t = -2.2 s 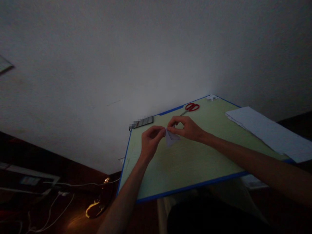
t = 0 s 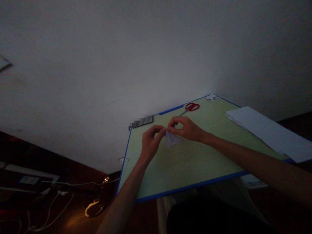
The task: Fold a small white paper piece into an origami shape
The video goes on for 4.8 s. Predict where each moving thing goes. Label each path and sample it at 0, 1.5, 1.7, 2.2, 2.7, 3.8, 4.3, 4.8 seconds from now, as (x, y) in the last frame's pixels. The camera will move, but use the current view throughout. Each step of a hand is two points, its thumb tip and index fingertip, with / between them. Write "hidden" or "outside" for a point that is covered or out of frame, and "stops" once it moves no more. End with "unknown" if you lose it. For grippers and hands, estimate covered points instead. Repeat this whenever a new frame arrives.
small white folded paper: (172, 139) (172, 141) (171, 142) (170, 140) (169, 135) (166, 130) (165, 123) (164, 121)
right hand: (168, 130)/(170, 131) (169, 131)/(171, 133) (169, 131)/(171, 133) (168, 128)/(170, 131) (167, 127)/(167, 126) (167, 126)/(166, 122) (169, 120)/(171, 118) (165, 127)/(167, 126)

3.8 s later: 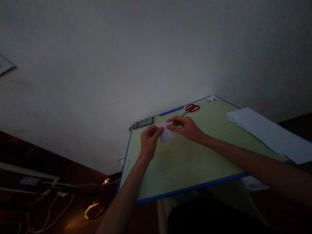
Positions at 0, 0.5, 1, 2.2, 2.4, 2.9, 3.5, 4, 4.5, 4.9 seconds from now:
small white folded paper: (166, 131) (165, 124) (164, 122) (175, 140) (175, 143) (175, 143) (174, 143) (174, 143) (175, 144) (177, 144)
left hand: (164, 129)/(161, 130) (165, 129)/(164, 127) (165, 129)/(163, 127) (172, 145)/(174, 142) (171, 146)/(175, 145) (173, 157)/(177, 147) (172, 154)/(177, 146) (171, 153)/(178, 149) stops
right hand: (167, 127)/(166, 123) (169, 121)/(171, 119) (166, 128)/(167, 127) (180, 138)/(177, 139) (181, 141)/(177, 142) (189, 147)/(176, 147) (180, 144)/(178, 144) (178, 145)/(178, 144) (180, 146)/(180, 145) (183, 143)/(184, 142)

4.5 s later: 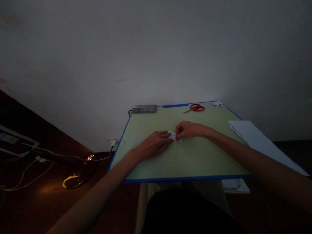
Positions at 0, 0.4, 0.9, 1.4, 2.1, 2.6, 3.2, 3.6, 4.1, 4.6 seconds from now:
left hand: (169, 144)/(176, 143) (169, 145)/(175, 143) (168, 143)/(174, 140) (172, 142)/(174, 142) (167, 145)/(173, 143) (167, 146)/(172, 144) (172, 140)/(175, 136) (173, 140)/(175, 136) (173, 141)/(174, 136) (167, 137)/(170, 133)
right hand: (178, 139)/(178, 139) (181, 137)/(182, 137) (181, 138)/(176, 138) (183, 141)/(176, 137) (185, 142)/(176, 139) (185, 142)/(176, 139) (180, 137)/(174, 136) (179, 136)/(176, 138) (186, 139)/(180, 140) (177, 136)/(173, 132)

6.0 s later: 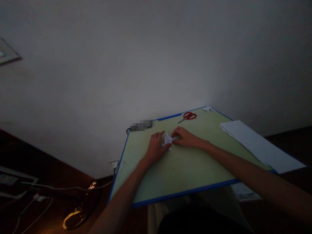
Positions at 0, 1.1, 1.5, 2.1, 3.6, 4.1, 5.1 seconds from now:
small white folded paper: (168, 140) (163, 140) (166, 139) (165, 142) (168, 135) stops
left hand: (169, 145)/(166, 132) (167, 137)/(166, 138) (164, 133)/(164, 135) (162, 134)/(162, 137) (162, 134)/(162, 132) (165, 135)/(165, 129) (170, 140)/(169, 138)
right hand: (173, 142)/(172, 137) (167, 138)/(168, 137) (169, 135)/(170, 135) (168, 136)/(171, 139) (171, 133)/(171, 127) (171, 131)/(171, 128) (171, 133)/(170, 133)

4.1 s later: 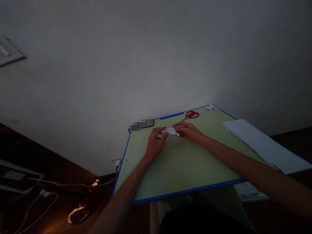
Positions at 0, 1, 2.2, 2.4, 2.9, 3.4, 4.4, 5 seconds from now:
small white folded paper: (171, 131) (171, 133) (169, 138) (167, 138) (169, 133) (169, 130) (169, 133) (169, 135)
left hand: (168, 133)/(167, 128) (172, 138)/(172, 137) (170, 137)/(168, 135) (168, 137)/(166, 134) (167, 136)/(166, 129) (168, 133)/(166, 132) (170, 135)/(167, 135) (170, 137)/(166, 139)
right hand: (174, 129)/(173, 127) (173, 132)/(172, 132) (171, 138)/(165, 135) (171, 143)/(163, 134) (173, 136)/(166, 129) (172, 132)/(173, 136) (170, 135)/(173, 137) (170, 137)/(172, 137)

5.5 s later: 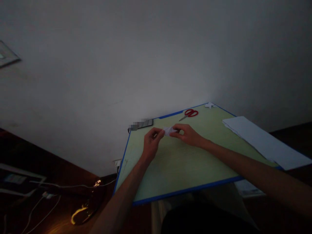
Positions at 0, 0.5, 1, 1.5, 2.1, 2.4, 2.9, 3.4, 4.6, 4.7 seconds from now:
small white folded paper: (169, 131) (168, 134) (166, 132) (167, 131) (167, 132) (168, 132) (169, 134) (170, 135) (171, 143) (171, 143)
left hand: (164, 131)/(164, 134) (169, 135)/(166, 134) (168, 135)/(164, 130) (170, 135)/(166, 130) (168, 135)/(168, 139) (169, 134)/(167, 139) (169, 135)/(166, 138) (169, 135)/(167, 138) (167, 142)/(170, 142) (168, 141)/(170, 141)
right hand: (169, 135)/(172, 135) (169, 137)/(170, 136) (169, 136)/(171, 136) (169, 132)/(173, 135) (169, 134)/(173, 136) (169, 134)/(170, 133) (170, 135)/(173, 136) (170, 135)/(174, 137) (175, 142)/(173, 142) (175, 142)/(173, 142)

